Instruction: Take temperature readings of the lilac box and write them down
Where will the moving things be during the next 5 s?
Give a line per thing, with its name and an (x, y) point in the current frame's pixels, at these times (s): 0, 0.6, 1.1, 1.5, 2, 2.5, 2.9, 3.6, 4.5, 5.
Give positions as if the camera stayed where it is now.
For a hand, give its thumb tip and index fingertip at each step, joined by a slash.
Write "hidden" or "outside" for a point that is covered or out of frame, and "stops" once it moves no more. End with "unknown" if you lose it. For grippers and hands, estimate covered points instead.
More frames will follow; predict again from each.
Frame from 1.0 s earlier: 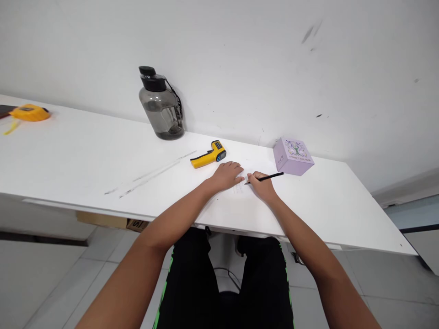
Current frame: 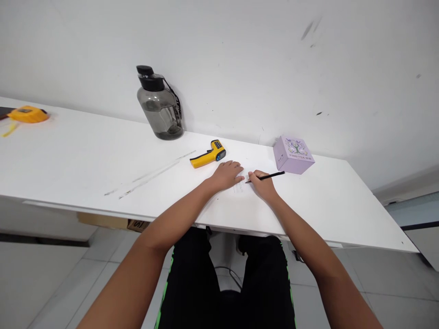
yellow infrared thermometer: (211, 154) (211, 154) (213, 147) (214, 152) (214, 153) (230, 145) (245, 153) (252, 162) stops
lilac box: (294, 154) (294, 154) (294, 154) (294, 154) (294, 154) (293, 152) (280, 149) (272, 150) stops
left hand: (243, 177)/(243, 172) (245, 172)/(246, 163) (234, 156)/(231, 151) (220, 160)/(208, 157) (223, 164)/(210, 156) (232, 157)/(223, 144) (241, 169)/(236, 147) (250, 173)/(249, 159) stops
right hand: (249, 173)/(253, 182) (250, 172)/(251, 182) (263, 174)/(258, 166) (269, 168)/(264, 162) (285, 163)/(311, 157) (291, 159)/(309, 159) (302, 158)/(288, 154) (292, 158)/(278, 157) stops

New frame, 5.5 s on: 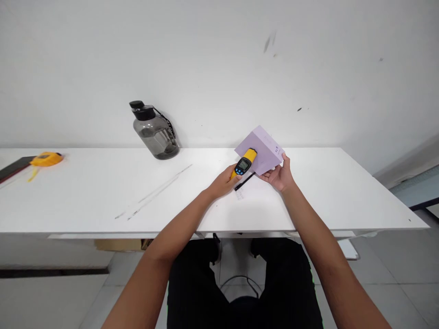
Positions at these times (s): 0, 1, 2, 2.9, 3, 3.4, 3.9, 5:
black pen: (246, 181) (246, 181) (246, 181) (246, 181) (246, 181) (237, 183) (240, 176) (233, 174)
yellow infrared thermometer: (244, 164) (246, 166) (236, 161) (226, 161) (225, 160) (223, 161) (226, 159) (219, 158)
lilac box: (261, 151) (260, 151) (267, 146) (282, 150) stops
left hand: (242, 175)/(241, 167) (245, 180)/(242, 167) (239, 173)/(230, 159) (229, 167)/(220, 157) (230, 168)/(221, 156) (226, 170)/(219, 161) (228, 169)/(223, 159) (224, 169)/(217, 161)
right hand: (283, 153)/(268, 157) (282, 153)/(268, 156) (280, 157)/(286, 150) (272, 161)/(287, 150) (261, 168)/(264, 155) (238, 184)/(236, 184) (242, 178)/(241, 169) (257, 159)/(248, 181)

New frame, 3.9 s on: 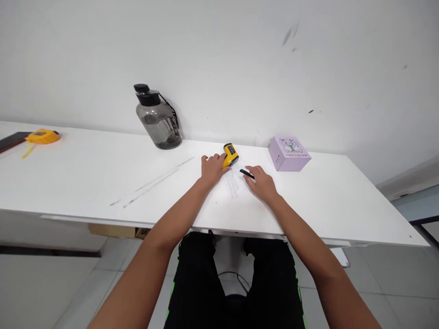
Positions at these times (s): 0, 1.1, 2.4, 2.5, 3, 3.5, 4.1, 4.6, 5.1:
black pen: (248, 175) (240, 171) (221, 178) (221, 177) (222, 179) (223, 180) (228, 179) (231, 179) (235, 183)
right hand: (245, 176)/(244, 167) (262, 158)/(251, 180) (232, 181)/(238, 191) (232, 181)/(238, 191) (232, 181)/(237, 190) (232, 180)/(236, 189) (232, 180)/(237, 190) (233, 179)/(237, 189) (238, 174)/(239, 177)

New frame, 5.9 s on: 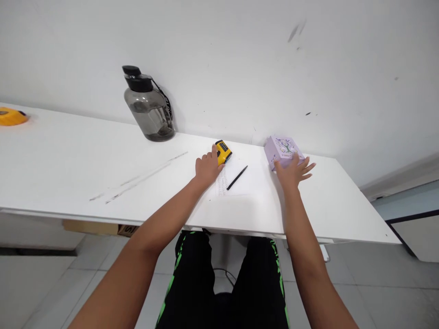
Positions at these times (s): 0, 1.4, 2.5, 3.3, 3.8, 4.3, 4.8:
yellow infrared thermometer: (222, 153) (244, 165) (238, 158) (236, 157) (235, 157) (233, 157) (231, 158)
lilac box: (283, 152) (280, 144) (254, 147) stops
left hand: (223, 164)/(214, 145) (232, 175)/(237, 159) (239, 173)/(236, 165) (241, 170)/(235, 169) (241, 170)/(234, 169) unknown
right hand: (275, 161)/(295, 152) (299, 156)/(280, 154) (275, 155)/(256, 157) (276, 154)/(261, 155) (276, 154)/(261, 155) (271, 156)/(260, 156) (269, 157)/(258, 155)

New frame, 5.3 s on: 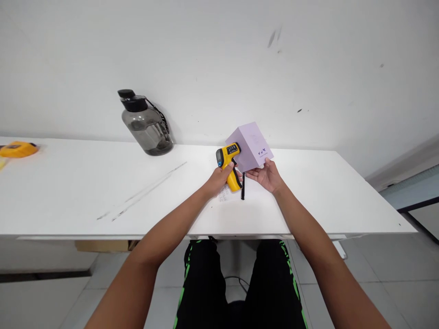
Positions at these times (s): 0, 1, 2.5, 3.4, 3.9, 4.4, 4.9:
yellow infrared thermometer: (228, 162) (229, 162) (229, 164) (229, 163) (230, 163) (201, 149) (196, 160)
lilac box: (250, 147) (250, 147) (250, 147) (250, 147) (254, 146) (285, 143) (287, 152)
left hand: (234, 161)/(237, 166) (233, 161)/(237, 164) (233, 162)/(239, 166) (236, 163)/(239, 166) (234, 161)/(239, 165) (207, 153)/(198, 155) (206, 165)/(190, 162)
right hand: (264, 157)/(256, 157) (264, 157)/(256, 156) (264, 156)/(254, 157) (265, 156)/(254, 157) (271, 156)/(260, 156) (285, 155)/(300, 151) (276, 160)/(293, 152)

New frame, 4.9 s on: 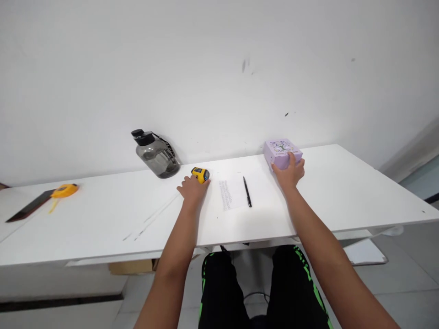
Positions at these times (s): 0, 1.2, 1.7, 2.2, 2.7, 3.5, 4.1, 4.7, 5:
black pen: (247, 192) (256, 215) (256, 222) (257, 217) (254, 208) (250, 207) stops
white sheet of paper with notes: (237, 191) (238, 224) stops
left hand: (209, 179)/(195, 179) (241, 199)/(236, 187) (236, 197)/(228, 186) (234, 194)/(225, 185) (238, 196)/(232, 185) (238, 196)/(231, 186) unknown
right hand: (273, 163)/(289, 153) (253, 208)/(251, 202) (241, 212)/(243, 211) (237, 207)/(236, 212) (235, 208)/(242, 218) stops

